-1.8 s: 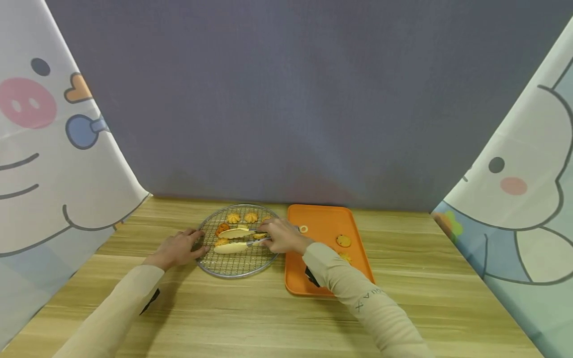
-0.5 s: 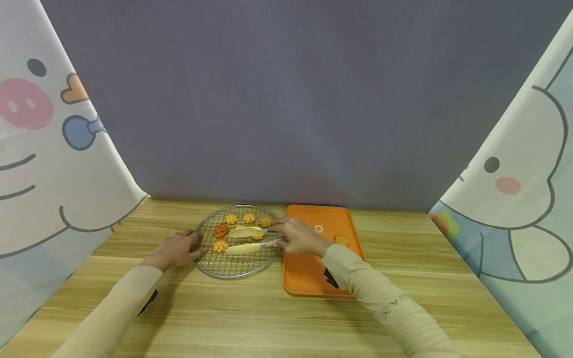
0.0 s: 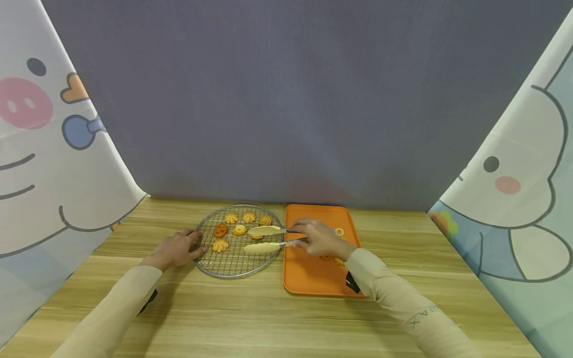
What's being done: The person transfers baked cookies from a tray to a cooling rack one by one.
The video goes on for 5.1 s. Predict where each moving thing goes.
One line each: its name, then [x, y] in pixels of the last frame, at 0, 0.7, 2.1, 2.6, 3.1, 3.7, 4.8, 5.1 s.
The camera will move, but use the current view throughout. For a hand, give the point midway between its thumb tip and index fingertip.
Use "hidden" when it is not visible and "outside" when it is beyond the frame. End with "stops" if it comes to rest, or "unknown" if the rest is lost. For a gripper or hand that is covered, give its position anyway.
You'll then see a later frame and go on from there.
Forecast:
metal tongs with cream tips: [286, 238] [316, 240] [360, 251] [364, 252] [364, 252] [364, 252] [348, 247] [337, 245]
brown pretzel-shaped cookie: [327, 257] [327, 257] [327, 257] [327, 257] [327, 251] [327, 251] [310, 247] [300, 246]
right hand: [289, 242] [321, 245] [367, 257] [371, 257] [372, 258] [372, 258] [354, 253] [342, 251]

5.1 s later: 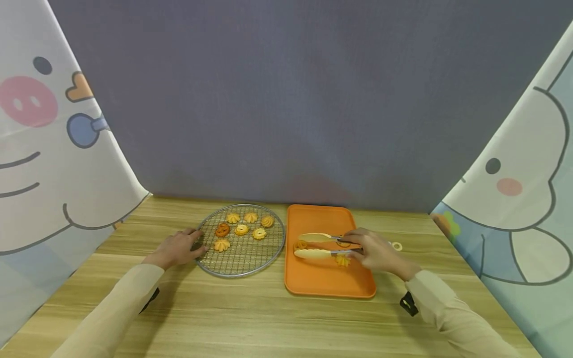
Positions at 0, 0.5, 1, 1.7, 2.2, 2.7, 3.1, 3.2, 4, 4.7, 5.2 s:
metal tongs with cream tips: [338, 246] [315, 243] [292, 240] [278, 237] [274, 238] [274, 238] [274, 237] [275, 237] [295, 239] [329, 243] [355, 248]
brown pretzel-shaped cookie: [302, 247] [279, 245] [257, 244] [244, 241] stops
right hand: [344, 252] [320, 248] [295, 243] [280, 240] [275, 241] [275, 241] [275, 241] [276, 240] [298, 243] [333, 248] [362, 253]

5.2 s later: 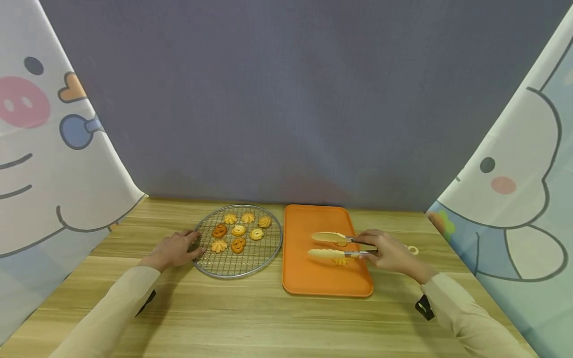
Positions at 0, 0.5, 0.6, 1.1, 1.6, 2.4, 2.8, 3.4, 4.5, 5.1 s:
metal tongs with cream tips: [353, 248] [371, 252] [373, 253] [379, 258] [380, 259] [379, 260] [374, 255] [347, 249] [297, 237] [292, 240]
yellow flower-shaped cookie: [341, 261] [341, 261] [341, 261] [341, 261] [341, 261] [341, 257] [334, 252] [309, 249] [264, 242] [259, 246]
right hand: [359, 253] [379, 259] [381, 259] [389, 264] [389, 266] [389, 266] [382, 261] [353, 254] [301, 242] [295, 244]

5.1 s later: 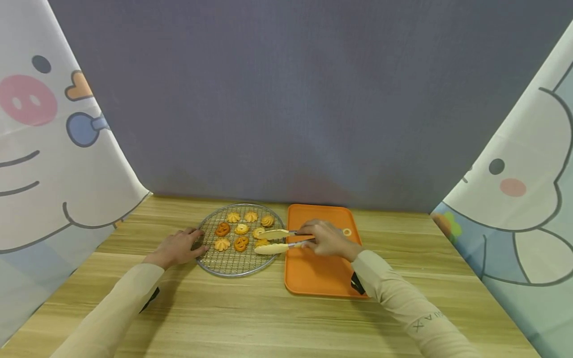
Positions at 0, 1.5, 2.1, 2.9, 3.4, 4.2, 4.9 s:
metal tongs with cream tips: [295, 240] [320, 235] [344, 235] [370, 239] [378, 243] stops
right hand: [297, 243] [324, 239] [350, 239] [377, 245] [384, 249] stops

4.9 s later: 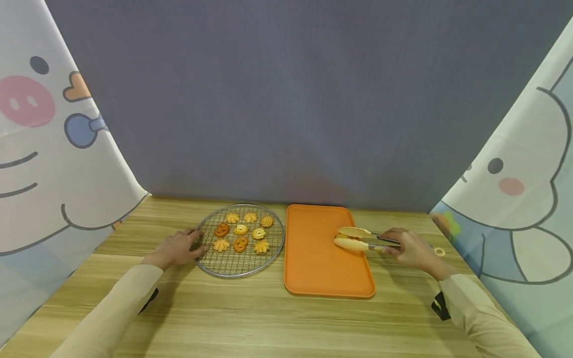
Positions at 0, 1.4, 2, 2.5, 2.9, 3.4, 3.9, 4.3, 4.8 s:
metal tongs with cream tips: [378, 243] [337, 241] [313, 240] [287, 245] [273, 249] [269, 251] [269, 250] [273, 246] [287, 241]
round golden cookie: [342, 238] [303, 242] [279, 246] [254, 253] [240, 258] [235, 259] stops
right hand: [385, 247] [342, 245] [317, 245] [291, 249] [276, 252] [271, 254] [271, 253] [276, 249] [290, 246]

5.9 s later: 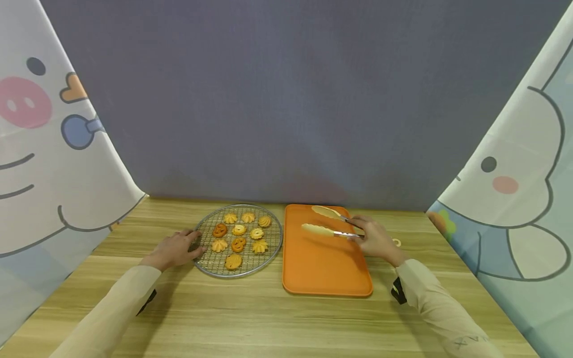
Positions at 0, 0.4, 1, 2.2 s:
metal tongs with cream tips: [346, 227] [367, 225] [387, 227] [395, 239]
right hand: [348, 232] [370, 230] [392, 232] [402, 250]

